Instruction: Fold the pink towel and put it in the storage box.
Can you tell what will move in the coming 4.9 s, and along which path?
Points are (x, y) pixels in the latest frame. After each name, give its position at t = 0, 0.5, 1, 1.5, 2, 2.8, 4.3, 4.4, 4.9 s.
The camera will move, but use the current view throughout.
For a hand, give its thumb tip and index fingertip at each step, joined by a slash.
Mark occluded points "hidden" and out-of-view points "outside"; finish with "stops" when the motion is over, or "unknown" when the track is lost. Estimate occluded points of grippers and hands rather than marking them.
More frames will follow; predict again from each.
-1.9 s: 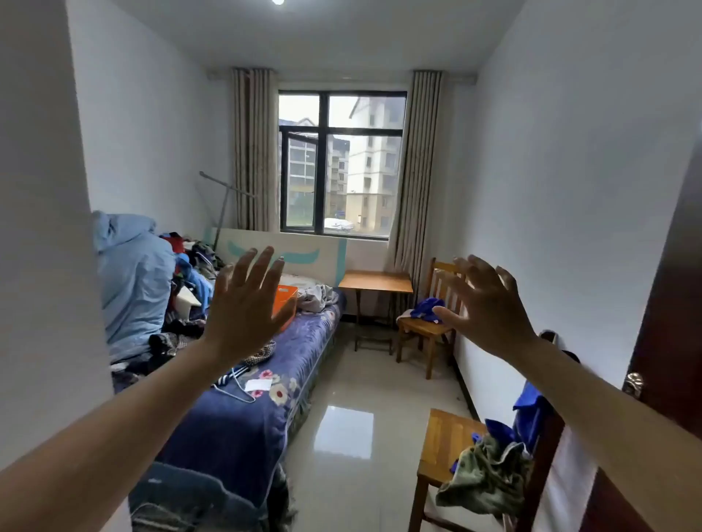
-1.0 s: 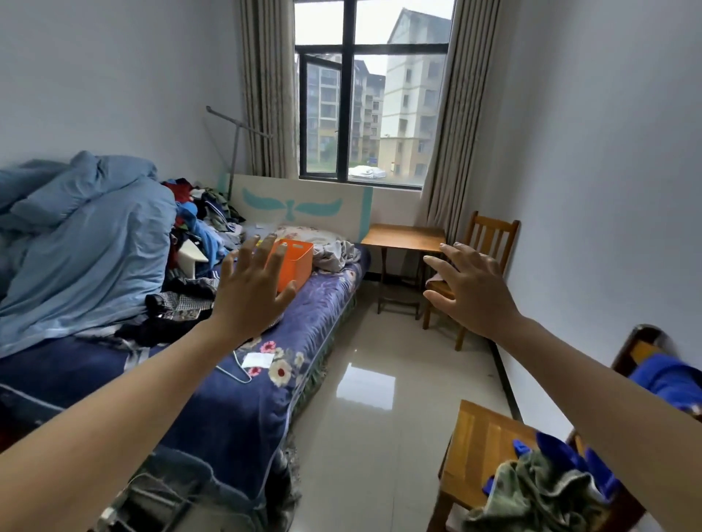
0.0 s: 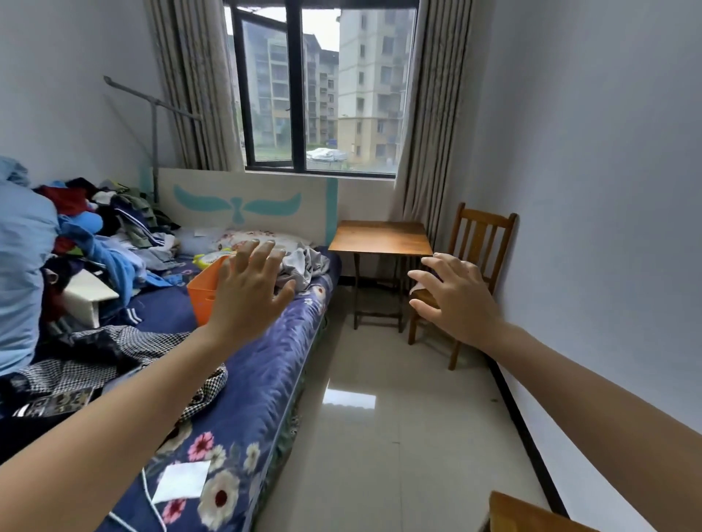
pink towel with striped edges: (417, 289) (417, 289) (417, 289) (417, 289) (417, 289) (417, 289) (424, 284) (425, 280) (445, 248)
left hand: (291, 283)/(276, 265) (288, 255)/(278, 247) (345, 223)/(338, 222) (388, 208)/(381, 207) (393, 205)/(388, 204) (433, 220)/(431, 219) (421, 290)/(420, 290) (425, 285)/(424, 287) (448, 237)/(449, 238)
right hand: (414, 302)/(418, 276) (377, 259)/(378, 242) (411, 236)/(414, 229) (442, 222)/(443, 218) (443, 217)/(443, 213) (469, 231)/(469, 229) (431, 295)/(432, 293) (433, 289)/(435, 288) (449, 250)/(450, 249)

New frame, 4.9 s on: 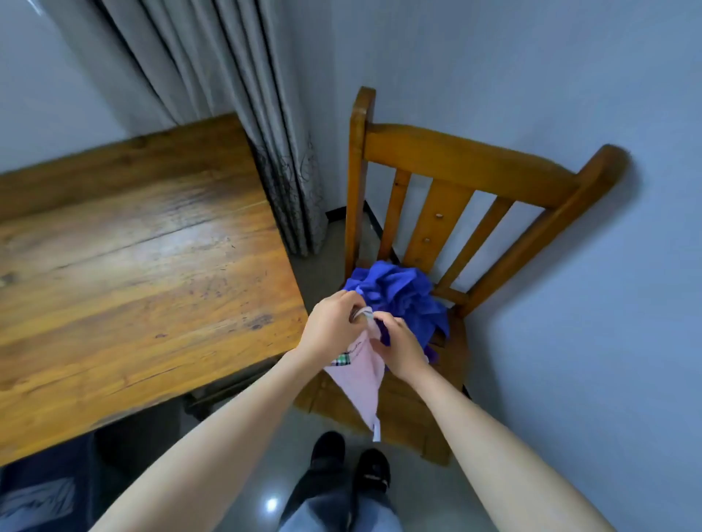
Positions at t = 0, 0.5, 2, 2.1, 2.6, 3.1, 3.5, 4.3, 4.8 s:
pink towel with striped edges: (360, 371) (373, 326) (494, 222) (483, 227) (415, 279) (482, 253) (428, 224) (382, 281) (504, 449)
left hand: (358, 313)/(361, 307) (384, 222)/(395, 218) (443, 90)/(450, 99) (444, 35)/(420, 66) (519, 34)/(485, 63) (334, 181)/(341, 185) (265, 128)/(268, 102) unknown
right hand: (369, 335)/(369, 313) (396, 271)/(401, 276) outside (651, 6)/(661, 53) (589, 23)/(599, 36) outside outside outside (564, 216)/(569, 229)

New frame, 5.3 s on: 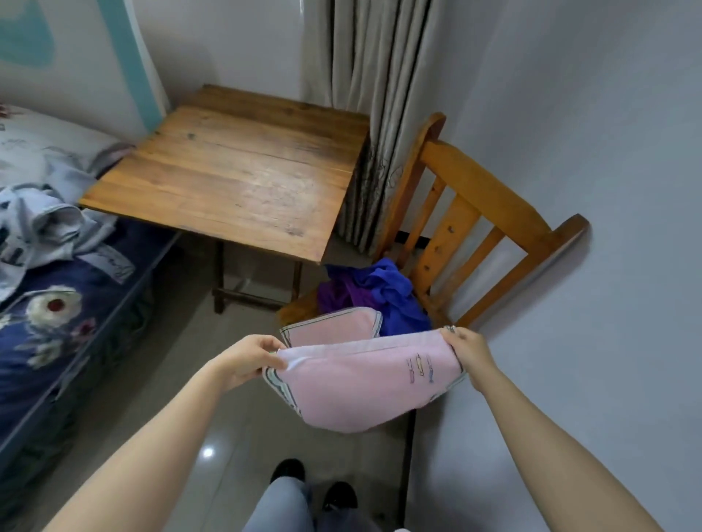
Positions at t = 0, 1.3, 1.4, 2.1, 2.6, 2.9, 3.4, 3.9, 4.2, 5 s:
pink towel with striped edges: (356, 375) (342, 360) (342, 360) (342, 358) (340, 356) (335, 359) (354, 304) (343, 279) (341, 282) (344, 245)
left hand: (283, 371)/(286, 361) (279, 340)/(279, 337) (281, 341)/(282, 338) (285, 338)/(284, 336) (285, 334)/(283, 331) (277, 335)/(276, 327) (269, 294)/(274, 287) (256, 237)/(256, 230) (255, 252)/(265, 240) (255, 206)/(259, 201)
right hand: (444, 330)/(439, 339) (377, 314)/(376, 317) (375, 315)/(375, 321) (373, 313)/(372, 315) (379, 313)/(378, 312) (392, 322)/(395, 316) (440, 295)/(445, 292) (443, 241)/(449, 239) (432, 232)/(436, 228) (434, 197)/(438, 192)

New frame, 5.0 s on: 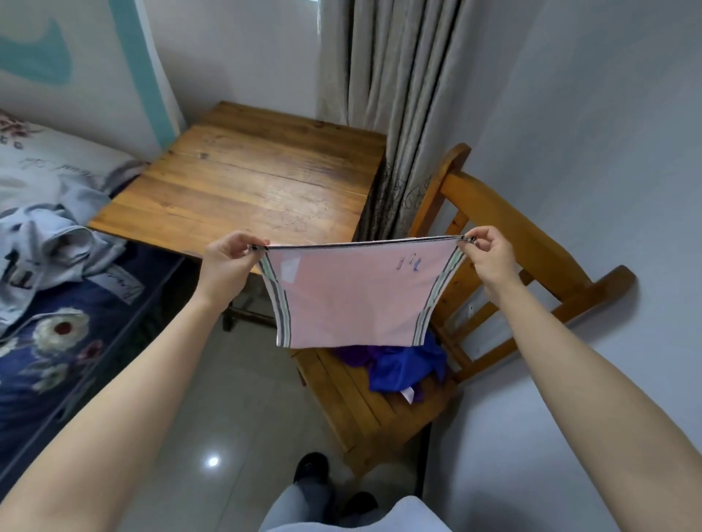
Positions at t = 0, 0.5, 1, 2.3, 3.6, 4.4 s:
pink towel with striped edges: (358, 294) (361, 394) (364, 415) (359, 415) (375, 316) (383, 387)
left hand: (262, 251)/(266, 247) (276, 419)/(283, 410) (295, 410)/(298, 405) (298, 401)/(297, 394) (268, 265)/(269, 259) (310, 409)/(314, 402)
right hand: (459, 240)/(464, 237) (446, 410)/(447, 402) (425, 402)/(427, 394) (417, 393)/(420, 388) (491, 295)/(491, 294) (456, 425)/(453, 411)

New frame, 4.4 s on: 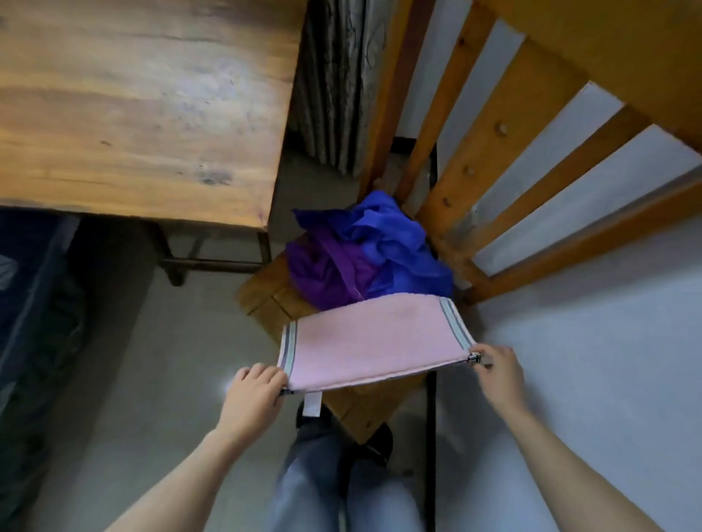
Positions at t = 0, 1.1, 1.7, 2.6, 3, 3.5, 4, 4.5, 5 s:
pink towel with striped edges: (375, 342) (382, 370) (348, 375) (335, 376) (335, 375) (335, 375) (335, 375) (335, 375) (340, 383)
left hand: (277, 397)/(281, 386) (351, 384)/(358, 346) (316, 378)/(326, 354) (323, 365)/(320, 335) (332, 363)/(321, 333) (328, 369)/(316, 339) (324, 452)/(327, 398) (319, 432)/(331, 392) (314, 444)/(334, 405)
right hand: (479, 371)/(473, 353) (462, 378)/(460, 383) (352, 389)/(348, 385) (341, 368)/(351, 340) (341, 372)/(350, 339) (343, 372)/(351, 337) (373, 437)/(355, 391) (370, 429)/(355, 392) (366, 412)/(357, 404)

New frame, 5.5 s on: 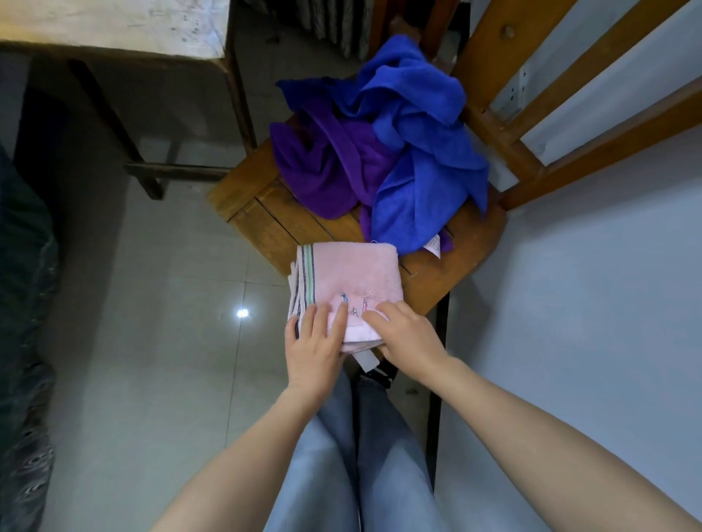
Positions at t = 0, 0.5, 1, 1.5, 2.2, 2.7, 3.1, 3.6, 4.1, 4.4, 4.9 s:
pink towel with striped edges: (347, 294) (389, 229) hidden hidden hidden hidden hidden hidden hidden outside outside
left hand: (335, 343)/(340, 306) (357, 285)/(370, 249) unknown
right hand: (385, 352)/(369, 323) (440, 303)/(434, 256) unknown

